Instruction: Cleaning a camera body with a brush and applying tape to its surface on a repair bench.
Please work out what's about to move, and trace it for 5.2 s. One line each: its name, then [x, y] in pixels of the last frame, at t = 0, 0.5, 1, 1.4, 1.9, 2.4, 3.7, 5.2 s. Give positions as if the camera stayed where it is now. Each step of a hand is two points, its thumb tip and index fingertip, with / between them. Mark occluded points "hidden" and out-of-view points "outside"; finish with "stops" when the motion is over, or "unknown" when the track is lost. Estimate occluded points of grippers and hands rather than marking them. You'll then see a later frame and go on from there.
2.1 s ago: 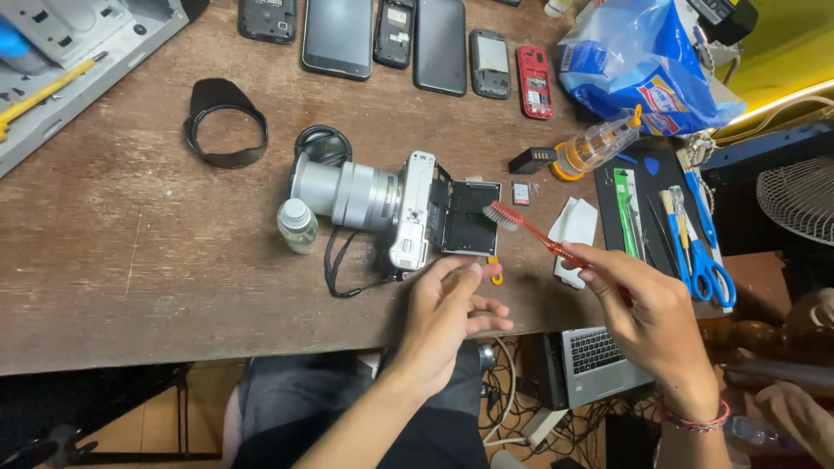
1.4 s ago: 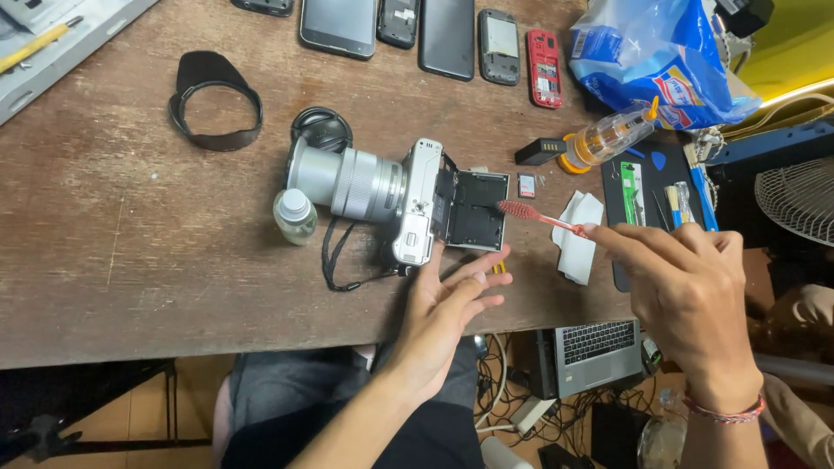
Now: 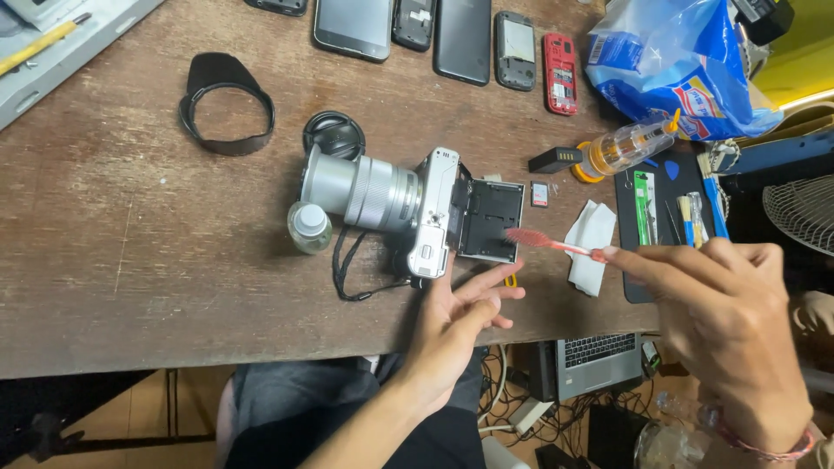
red toothbrush: [586, 253] [559, 260] [542, 257] [559, 222] [537, 257] [554, 236] [566, 270] [559, 216]
left hand: [493, 299]/[458, 233] [492, 300]/[451, 229] [492, 302]/[451, 232] [490, 305]/[449, 231] [492, 307]/[441, 229] [492, 309]/[447, 229] [491, 313]/[458, 240] [490, 309]/[458, 230]
right hand: [656, 265]/[612, 253] [626, 276]/[577, 262] [607, 264]/[558, 255] [627, 239]/[571, 218] [604, 264]/[549, 255] [631, 248]/[563, 236] [629, 298]/[589, 272] [608, 237]/[581, 215]

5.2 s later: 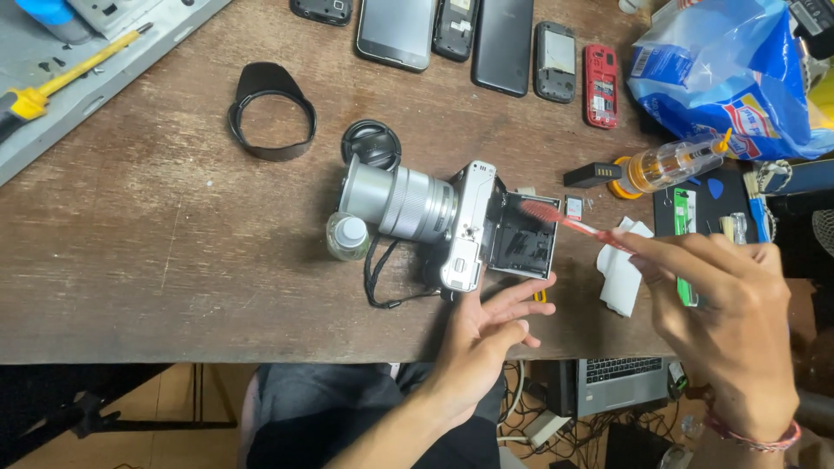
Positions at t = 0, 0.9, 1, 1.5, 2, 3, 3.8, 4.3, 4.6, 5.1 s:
red toothbrush: [597, 234] [610, 223] [634, 221] [626, 234] [642, 231] [623, 237] [605, 248] [617, 225] [588, 212] [590, 236]
right hand: [648, 260]/[621, 235] [655, 246]/[631, 228] [689, 242]/[650, 225] [669, 261]/[651, 240] [704, 258]/[666, 233] [681, 267]/[652, 239] [664, 281]/[627, 249] [667, 254]/[639, 227] [643, 231]/[605, 209] [651, 264]/[613, 240]

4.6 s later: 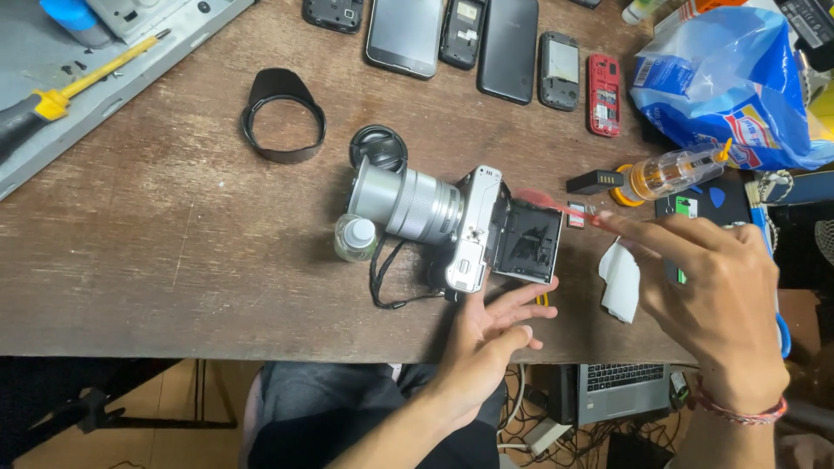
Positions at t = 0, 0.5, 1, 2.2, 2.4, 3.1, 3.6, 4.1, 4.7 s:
red toothbrush: [590, 219] [592, 242] [576, 262] [594, 231] [619, 232] [604, 254] [587, 265] [620, 262] [580, 302]
right hand: [644, 238]/[607, 216] [651, 271]/[614, 246] [622, 290]/[590, 259] [630, 255]/[607, 232] [671, 256]/[633, 231] [647, 279]/[624, 257] [635, 296]/[603, 264] [681, 290]/[639, 264] [627, 333]/[600, 300]

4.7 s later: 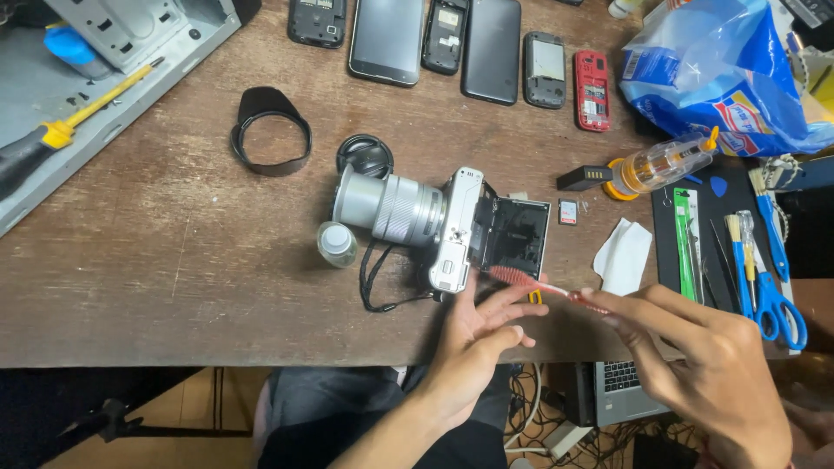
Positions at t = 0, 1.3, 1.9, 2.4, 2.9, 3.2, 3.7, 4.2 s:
red toothbrush: [571, 297] [499, 314] [510, 309] [511, 295] [513, 290] [517, 317] stops
left hand: [520, 332]/[472, 256] [470, 287]/[473, 251] stops
right hand: [620, 326]/[590, 294] [510, 357]/[507, 317] [521, 351]/[519, 312] [521, 336]/[516, 300] [525, 332]/[519, 298] [532, 357]/[524, 321] [543, 355]/[535, 319] [530, 359]/[530, 321]

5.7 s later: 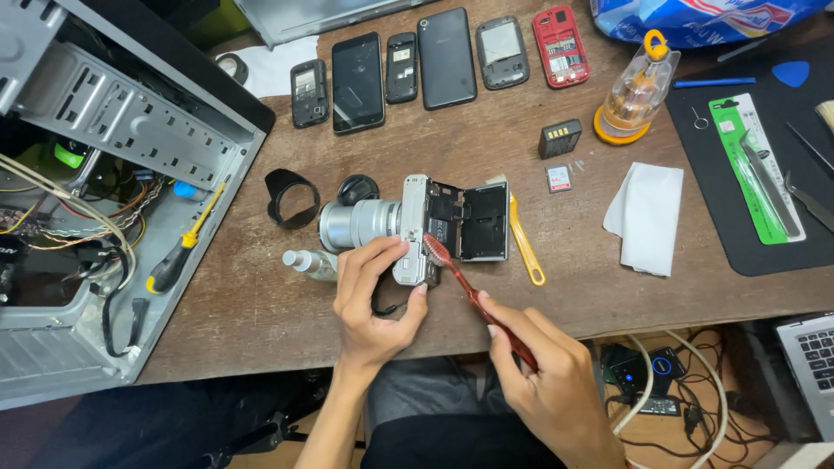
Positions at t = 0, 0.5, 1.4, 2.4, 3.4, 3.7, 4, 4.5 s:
red toothbrush: [472, 294] [473, 324] [456, 322] [465, 298] [471, 285] [473, 286] [471, 263] [470, 287]
right hand: [496, 329]/[480, 296] [484, 367]/[482, 332] [469, 364]/[464, 328] [478, 341]/[474, 304] [486, 318]/[474, 289] [485, 320]/[475, 294] [487, 301]/[476, 269] [489, 327]/[479, 299]

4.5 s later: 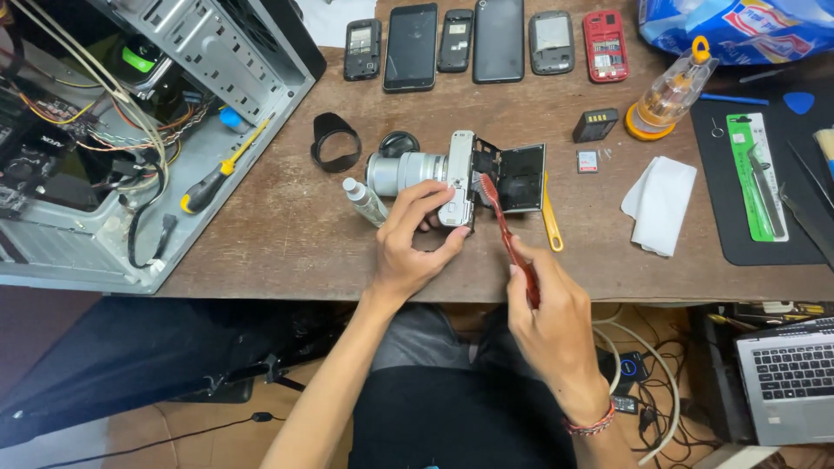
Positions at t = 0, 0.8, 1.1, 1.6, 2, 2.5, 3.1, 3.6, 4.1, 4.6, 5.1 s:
red toothbrush: [507, 236] [526, 217] [524, 215] [538, 212] [526, 219] [525, 217] [528, 207] [540, 199] [542, 206] [540, 189] [538, 182]
right hand: [519, 272]/[513, 247] [538, 250]/[531, 225] [537, 249]/[528, 224] [551, 249]/[545, 220] [538, 251]/[528, 226] [539, 248]/[528, 223] [548, 242]/[534, 209] [558, 232]/[545, 199] [565, 242]/[552, 212] [561, 223]/[549, 192] [559, 211]/[546, 185]

